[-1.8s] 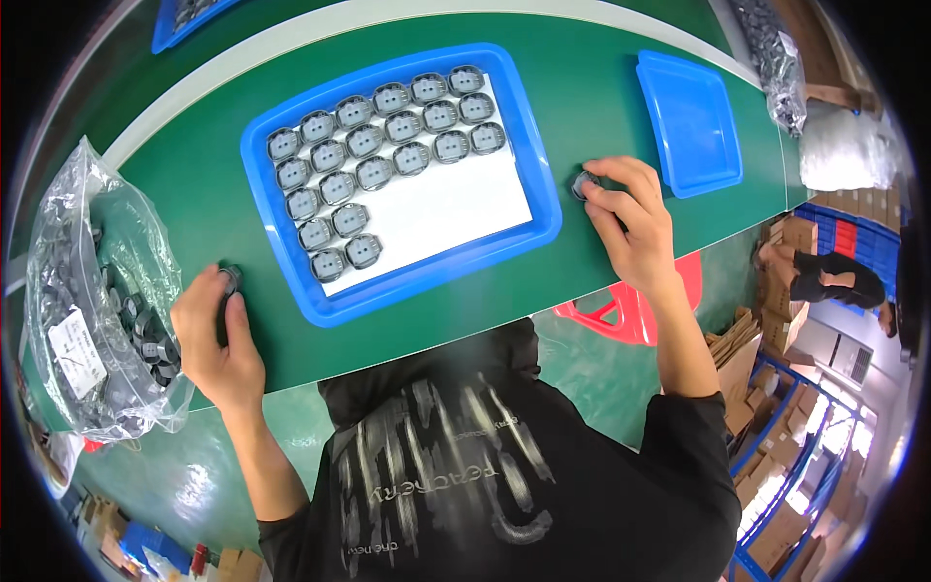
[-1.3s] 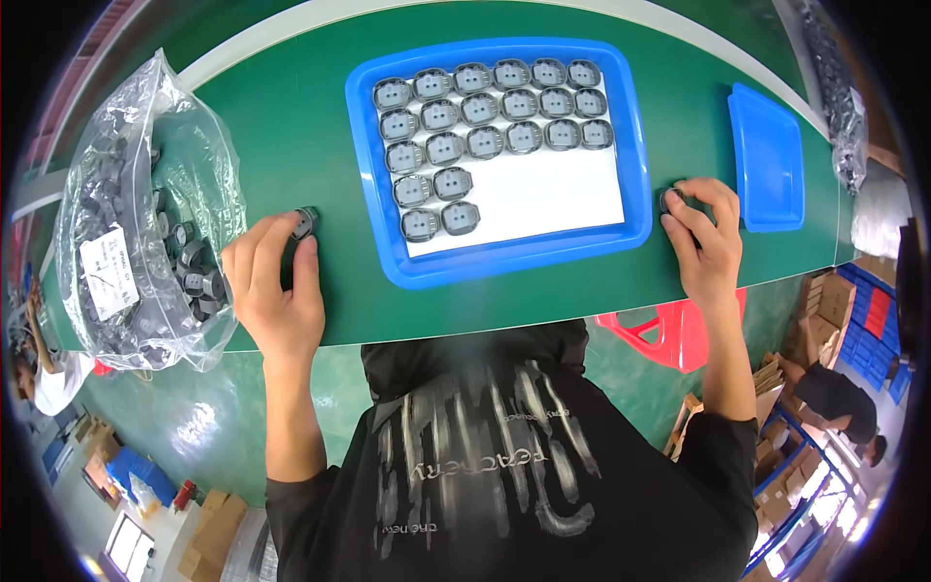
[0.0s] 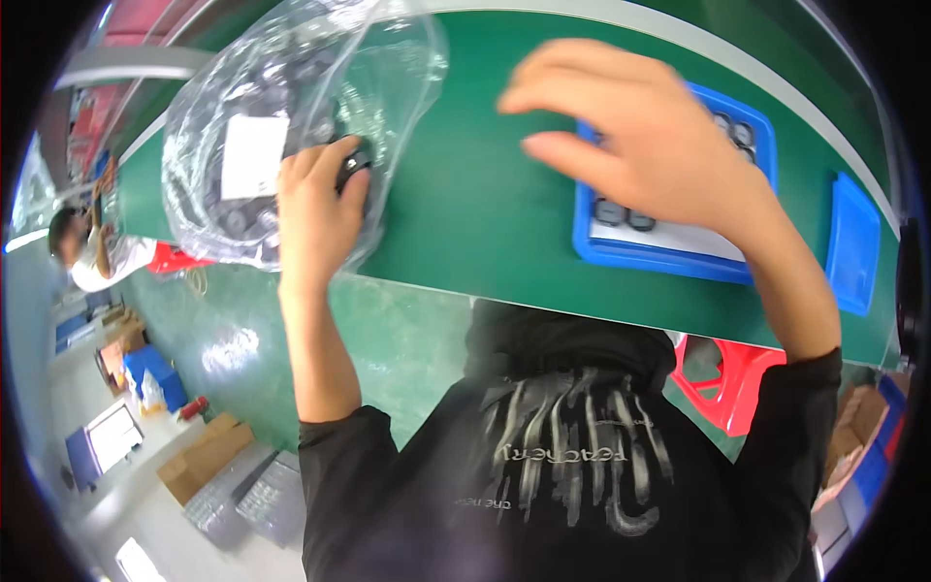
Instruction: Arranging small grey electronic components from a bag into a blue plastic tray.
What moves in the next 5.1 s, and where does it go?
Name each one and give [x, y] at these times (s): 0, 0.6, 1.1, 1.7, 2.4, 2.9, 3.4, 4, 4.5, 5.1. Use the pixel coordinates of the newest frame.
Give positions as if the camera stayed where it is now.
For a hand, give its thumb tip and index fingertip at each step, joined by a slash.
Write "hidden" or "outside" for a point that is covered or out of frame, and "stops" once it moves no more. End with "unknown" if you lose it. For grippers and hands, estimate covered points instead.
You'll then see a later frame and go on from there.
small grey component: [355, 160] [340, 173] [513, 171] [521, 191] [686, 229] [722, 204] hidden hidden [712, 199] [712, 199]
small grey component: hidden [463, 45] [790, 231] [770, 262] [771, 242] [725, 207] hidden hidden [736, 208] [736, 208]
small grey component: hidden hidden hidden hidden hidden hidden hidden [342, 148] [497, 202] [658, 215]
small grey component: hidden hidden hidden hidden hidden hidden hidden [414, 71] [777, 263] [687, 231]
left hand: [356, 176]/[351, 142] [347, 179]/[332, 156] [499, 180]/[516, 157] [516, 199]/[512, 185] [647, 239]/[671, 226] [704, 214]/[707, 214] [340, 159]/[332, 131] [341, 159]/[338, 129] [488, 220]/[498, 197] [633, 232]/[658, 224]
right hand: [541, 144]/[517, 110] [462, 46]/[440, 43] [799, 231]/[794, 213] [767, 282]/[772, 268] [772, 260]/[782, 248] [738, 234]/[740, 222] [661, 147]/[650, 109] [416, 84]/[399, 69] [779, 273]/[784, 259] [704, 252]/[708, 241]

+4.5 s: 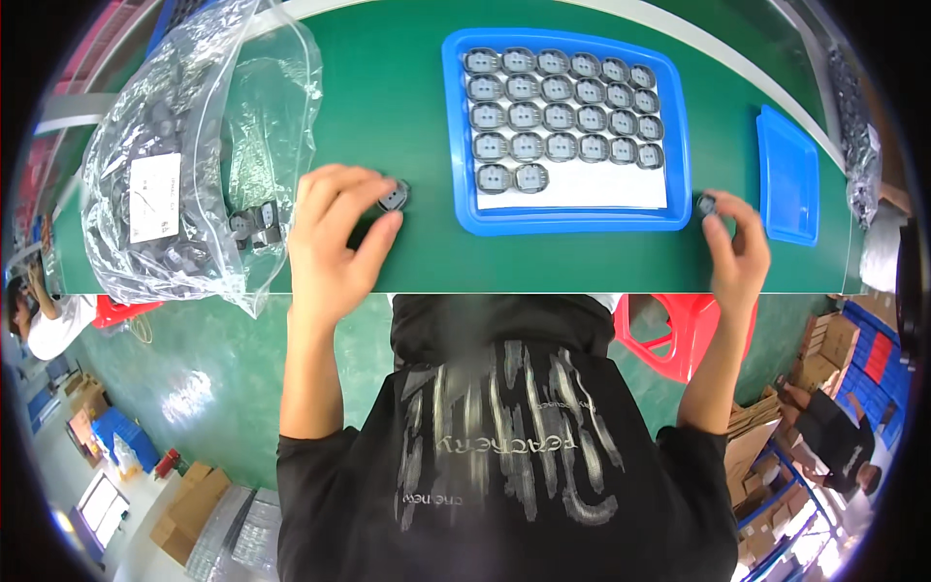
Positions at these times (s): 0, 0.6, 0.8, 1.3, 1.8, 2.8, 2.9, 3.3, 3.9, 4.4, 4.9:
blue tray with white liner: [567, 131] [567, 131] [567, 131] [567, 131] [567, 131] [567, 131] [567, 131] [567, 131] [567, 131] [567, 131] outside
small grey component: [561, 147] [561, 147] [561, 147] [561, 147] [561, 147] [561, 147] [561, 147] [561, 147] [561, 147] [561, 147] outside
small grey component: [594, 148] [594, 148] [594, 148] [594, 148] [594, 148] [594, 148] [594, 148] [594, 148] [594, 148] [594, 148] outside
small grey component: [623, 151] [623, 151] [623, 151] [623, 151] [623, 151] [623, 151] [623, 151] [623, 151] [623, 151] [623, 151] outside
small grey component: [649, 156] [649, 156] [649, 156] [649, 156] [649, 156] [649, 156] [649, 156] [649, 156] [649, 156] [649, 156] outside
small grey component: [391, 194] [560, 175] [564, 176] [560, 176] [561, 175] [561, 174] [561, 174] [561, 174] [561, 174] [561, 174] outside
small grey component: [706, 204] [597, 186] [586, 179] [584, 175] [587, 175] [594, 174] [594, 174] [594, 174] [594, 174] [594, 174] outside
small grey component: hidden hidden hidden hidden [252, 223] [406, 206] [404, 202] [618, 183] [598, 180] [598, 180] outside
small grey component: hidden hidden hidden hidden [268, 217] [699, 214] [700, 216] [640, 186] [628, 180] [629, 180] outside
left hand: [387, 213]/[391, 188] [536, 197]/[560, 183] [542, 192]/[560, 181] [516, 176]/[535, 164] [252, 243]/[246, 210] [401, 222]/[402, 203] [397, 224]/[403, 205] [605, 204]/[614, 201] [574, 170]/[586, 150] [395, 129]/[394, 101] outside
right hand: [709, 214]/[712, 198] [620, 204]/[620, 192] [610, 202]/[607, 189] [618, 194]/[611, 174] [284, 210]/[275, 194] [706, 233]/[708, 219] [703, 232]/[707, 221] [661, 210]/[662, 197] [657, 195]/[657, 176] [668, 186]/[663, 148] outside

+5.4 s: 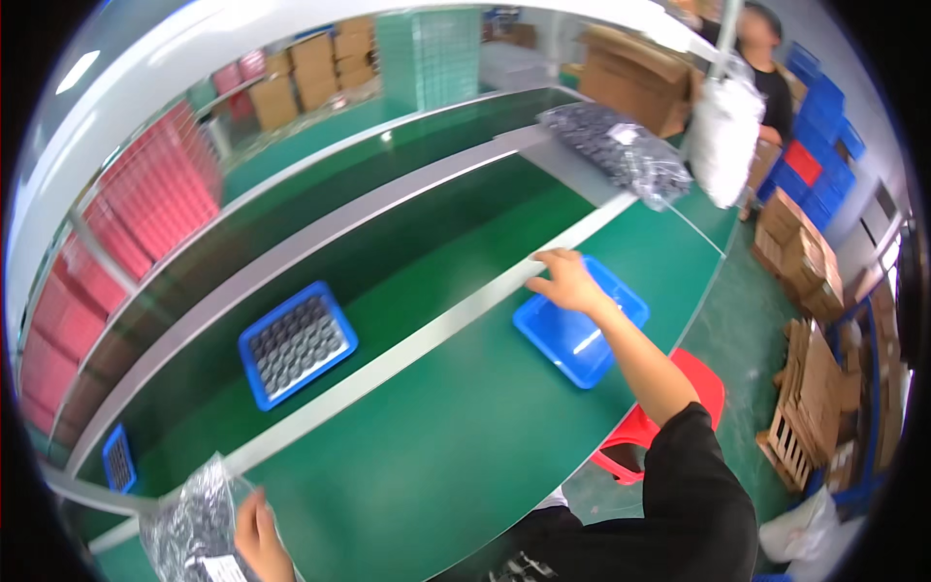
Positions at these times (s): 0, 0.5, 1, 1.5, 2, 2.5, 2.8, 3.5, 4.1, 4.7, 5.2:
plain blue plastic tray: [582, 322] [496, 369] [453, 398] [448, 423] [432, 465] stops
clear plastic bag of components: [204, 531] [204, 531] [224, 557] [239, 553] [257, 546] stops
small grey component: hidden hidden hidden hidden hidden hidden hidden hidden hidden [402, 490] [384, 463]
left hand: [257, 505]/[254, 492] [266, 509]/[229, 502] [212, 499]/[177, 505] [267, 515]/[237, 505] [292, 500]/[273, 488] [416, 472]/[414, 439] [380, 462]/[373, 434] [384, 467]/[376, 444] [395, 457]/[382, 449] [372, 459]/[366, 451] [386, 461]/[370, 456]
right hand: [530, 287]/[532, 260] [543, 346]/[533, 320] [456, 322]/[454, 307] [462, 346]/[455, 332] [440, 384]/[434, 370] [455, 399]/[441, 378] [437, 446]/[419, 438] [424, 452]/[411, 438] [444, 448]/[430, 443] [433, 444]/[424, 439] [421, 446]/[407, 441]

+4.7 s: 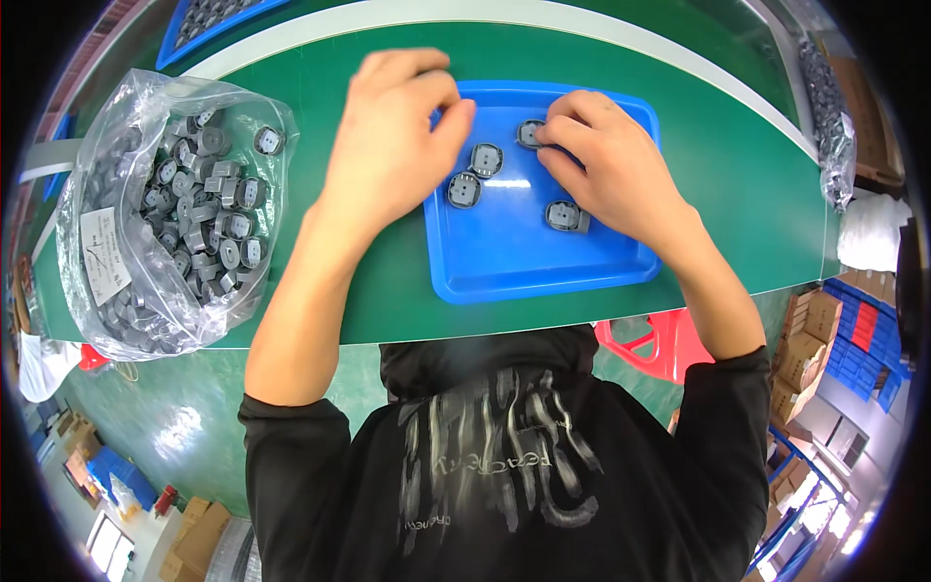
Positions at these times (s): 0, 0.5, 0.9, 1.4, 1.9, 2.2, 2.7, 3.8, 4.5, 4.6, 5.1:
small grey component: [464, 189] [467, 132] [464, 124] [457, 118] stops
small grey component: [531, 134] [515, 123] [495, 118] stops
small grey component: hidden hidden hidden hidden [393, 158] [378, 187] [462, 165] [466, 147] stops
small grey component: [486, 160] [486, 160] [486, 160] [486, 160] [495, 185] [522, 187] [501, 169] [495, 145] stops
small grey component: hidden hidden hidden hidden hidden hidden hidden [494, 224] [481, 215] [479, 214] [469, 207]
small grey component: hidden hidden hidden hidden hidden hidden hidden [607, 224] [529, 227] [532, 217] [520, 210]
left hand: [452, 115]/[452, 97] [465, 133]/[452, 110] [453, 119]/[463, 91] [447, 129]/[467, 75] [380, 179]/[386, 136] [370, 217]/[371, 183] [453, 187]/[457, 172] [473, 243]/[478, 213] [496, 167]/[494, 163] [493, 162]/[493, 159] [445, 226]/[456, 203]
right hand: [550, 153]/[546, 137] [535, 144]/[522, 123] [515, 136]/[500, 119] [511, 133]/[496, 117] [508, 189]/[484, 168] [531, 204]/[528, 175] [512, 186]/[516, 169] [618, 245]/[606, 201] [539, 243]/[519, 217] [543, 240]/[521, 213] [542, 227]/[527, 209]

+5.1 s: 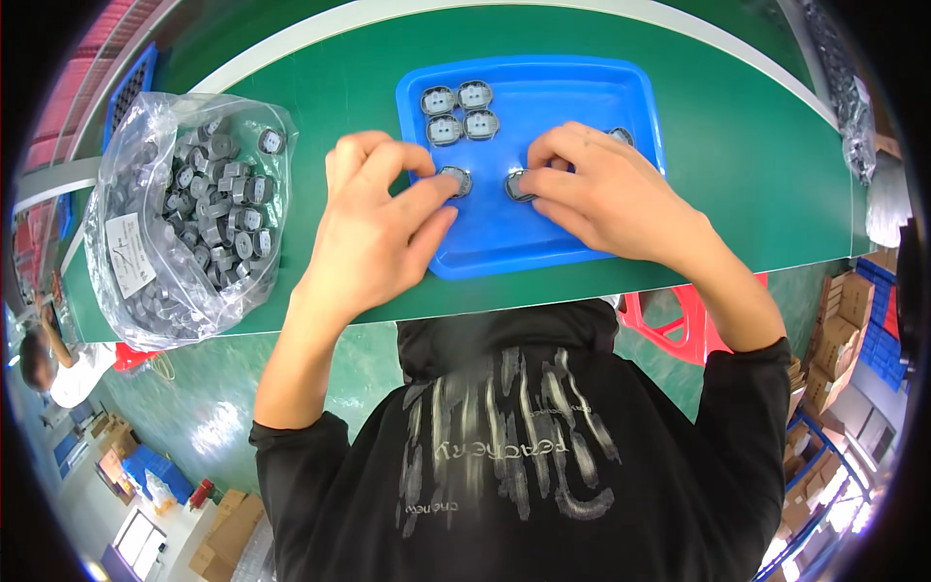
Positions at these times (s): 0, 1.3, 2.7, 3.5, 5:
small grey component: [455, 182] [452, 154] stops
small grey component: [519, 185] hidden hidden [497, 145] [497, 145]
small grey component: hidden [613, 128] [554, 87] stops
small grey component: hidden [633, 181] [633, 181] [635, 138] hidden
left hand: [441, 205]/[448, 180] [573, 157]/[575, 147] [484, 167]/[506, 104] [362, 128]/[350, 84] [233, 172]/[227, 176]
right hand: [541, 200]/[524, 182] [614, 141]/[606, 118] [560, 118]/[554, 94] [602, 167]/[604, 136] [547, 138]/[530, 117]

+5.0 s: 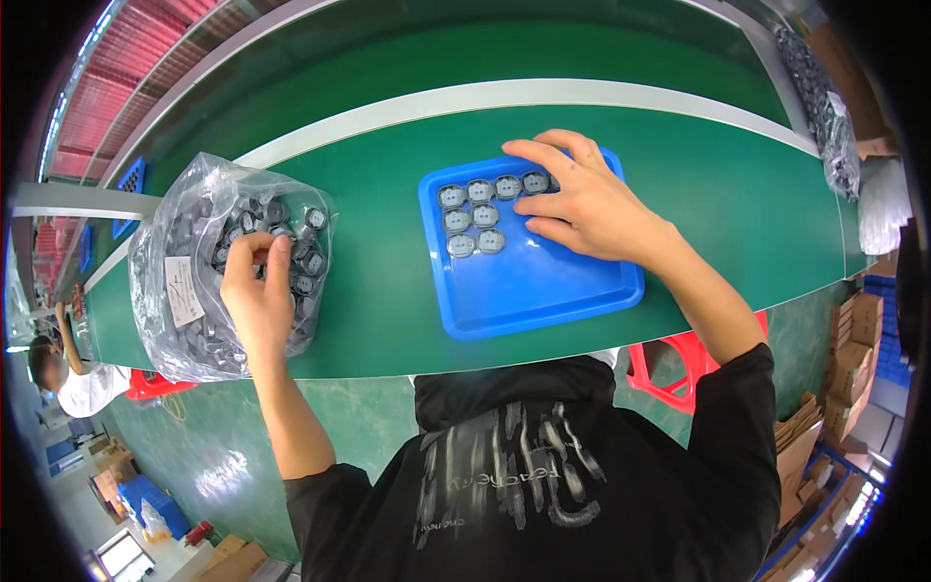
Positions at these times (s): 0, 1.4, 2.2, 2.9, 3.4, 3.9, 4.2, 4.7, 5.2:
small grey component: hidden [386, 239] [405, 211] [587, 178] [588, 174] [588, 174] [588, 174] [588, 174] hidden
small grey component: hidden [388, 299] [387, 298] [407, 265] [512, 211] [511, 208] [511, 208] [511, 208] hidden
left hand: [286, 240]/[279, 243] [397, 318]/[389, 295] [385, 316]/[383, 298] [405, 286]/[406, 269] [499, 231]/[510, 213] [209, 406]/[189, 312] [180, 521]/[140, 495] [110, 416]/[34, 336] [293, 266]/[248, 237]
right hand: [540, 223]/[526, 207] [402, 241]/[401, 217] [446, 218]/[435, 210] [607, 182]/[605, 169] [636, 155]/[634, 147] [785, 251]/[805, 181] unknown

